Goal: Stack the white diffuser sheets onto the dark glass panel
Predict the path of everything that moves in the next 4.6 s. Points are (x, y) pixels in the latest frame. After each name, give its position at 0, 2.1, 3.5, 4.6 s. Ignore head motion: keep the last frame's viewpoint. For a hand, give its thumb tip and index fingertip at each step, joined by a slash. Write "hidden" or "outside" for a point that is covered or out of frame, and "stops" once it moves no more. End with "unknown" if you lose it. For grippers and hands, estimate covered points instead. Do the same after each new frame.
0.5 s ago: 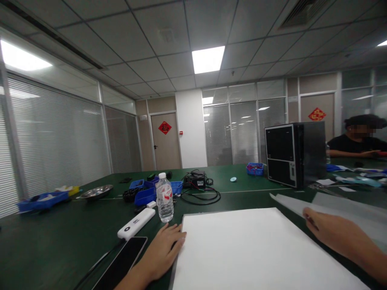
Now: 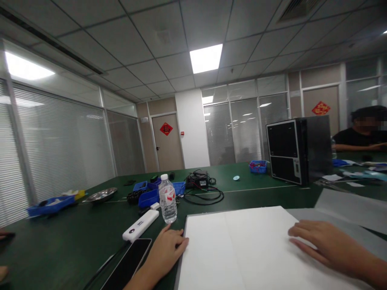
translucent diffuser sheet: (296, 246) (249, 245) (251, 251) (248, 248)
left hand: (188, 239)/(188, 251) (185, 245)/(190, 237) (190, 242)/(192, 231) (189, 247)/(187, 229)
right hand: (296, 245)/(289, 241) (304, 226)/(304, 231) outside/(264, 275) (337, 224)/(327, 218)

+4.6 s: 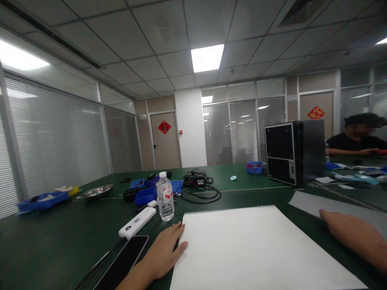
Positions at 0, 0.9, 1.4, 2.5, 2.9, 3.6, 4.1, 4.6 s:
dark glass panel: hidden hidden hidden hidden hidden (254, 240) (246, 237) (245, 232)
opaque white sheet: (245, 246) (245, 246) (245, 246) (245, 246) (245, 246) (251, 232) (246, 228) (245, 222)
translucent diffuser sheet: (342, 212) (262, 247) (244, 245) (247, 246) (247, 246) (250, 231) (243, 227) (242, 222)
left hand: (187, 243)/(186, 226) (190, 243)/(187, 227) (188, 242)/(187, 227) (186, 241)/(183, 227) (187, 242)/(184, 227) (187, 240)/(184, 226) (184, 235)/(190, 221) (184, 241)/(188, 223)
right hand: (329, 222)/(320, 217) (291, 229)/(285, 226) (289, 237)/(283, 234) (293, 226)/(288, 220) (292, 225)/(286, 221) unknown

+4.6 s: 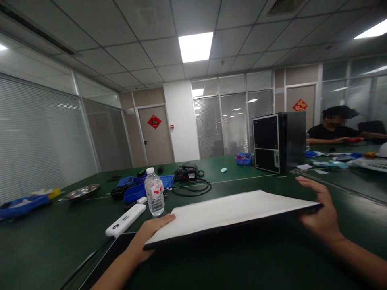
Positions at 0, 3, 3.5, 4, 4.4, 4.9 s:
dark glass panel: (230, 222) (236, 238) (226, 227) stops
opaque white sheet: (229, 213) (330, 193) stops
translucent diffuser sheet: hidden (310, 205) (320, 204) (319, 205) (249, 221) (231, 228)
translucent diffuser sheet: (229, 212) hidden hidden hidden (338, 201) (338, 201)
left hand: (170, 236)/(175, 218) (181, 246)/(186, 227) (177, 237)/(178, 221) (175, 229)/(176, 218) stops
right hand: (291, 204)/(301, 183) (262, 236)/(249, 222) (304, 200)/(305, 198) (283, 202)/(278, 201) (270, 217)/(266, 216) (269, 221)/(259, 214)

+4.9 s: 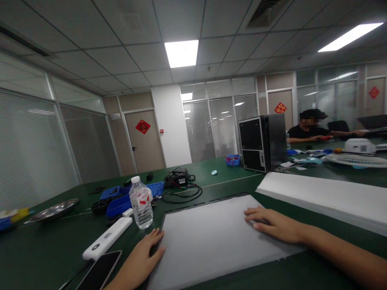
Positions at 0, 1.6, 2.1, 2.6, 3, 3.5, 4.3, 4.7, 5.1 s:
opaque white sheet: (320, 195) (320, 195) (320, 195) (285, 192) (290, 205) (225, 228) (211, 233) stops
translucent diffuser sheet: (218, 235) (213, 231) (207, 237) (207, 237) (207, 237) (207, 237) hidden hidden hidden
translucent diffuser sheet: (317, 209) (317, 209) (317, 209) (317, 209) (317, 209) (317, 209) (317, 209) (309, 201) (300, 206)
right hand: (255, 223)/(246, 217) (258, 228)/(251, 225) (272, 207)/(266, 198) (286, 200)/(288, 200) (266, 203)/(264, 203) (259, 217)/(251, 210) (258, 219)/(249, 210) (287, 200)/(290, 199) (275, 197)/(271, 190)

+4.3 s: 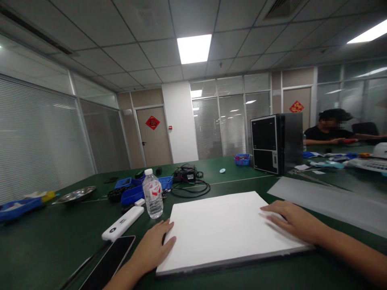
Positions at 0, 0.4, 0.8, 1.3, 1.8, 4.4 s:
dark glass panel: (225, 230) (225, 230) (225, 230) (225, 230) (225, 230) (232, 218)
opaque white sheet: (225, 227) (226, 227) (226, 227) (226, 227) (226, 227) (230, 211)
translucent diffuser sheet: (330, 203) (334, 204) (327, 207) (272, 220) (229, 227) (225, 211)
right hand: (272, 219)/(262, 209) (303, 203)/(307, 202) (291, 198)/(286, 191) (273, 210)/(276, 208) (268, 222)/(263, 215) unknown

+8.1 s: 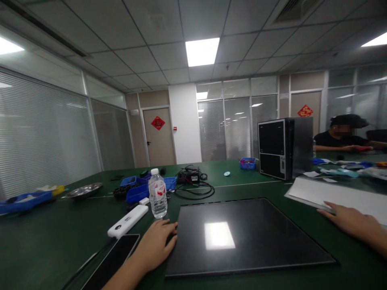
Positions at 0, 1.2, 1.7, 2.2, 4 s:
opaque white sheet: (342, 197) (342, 197) (342, 197) (342, 197) (346, 206)
translucent diffuser sheet: (336, 207) (315, 212) (312, 208) (280, 235) (236, 234)
right hand: (318, 206)/(325, 204) (311, 213)/(312, 203) (309, 213)/(309, 206) (250, 224)/(242, 212) (313, 206)/(314, 210)

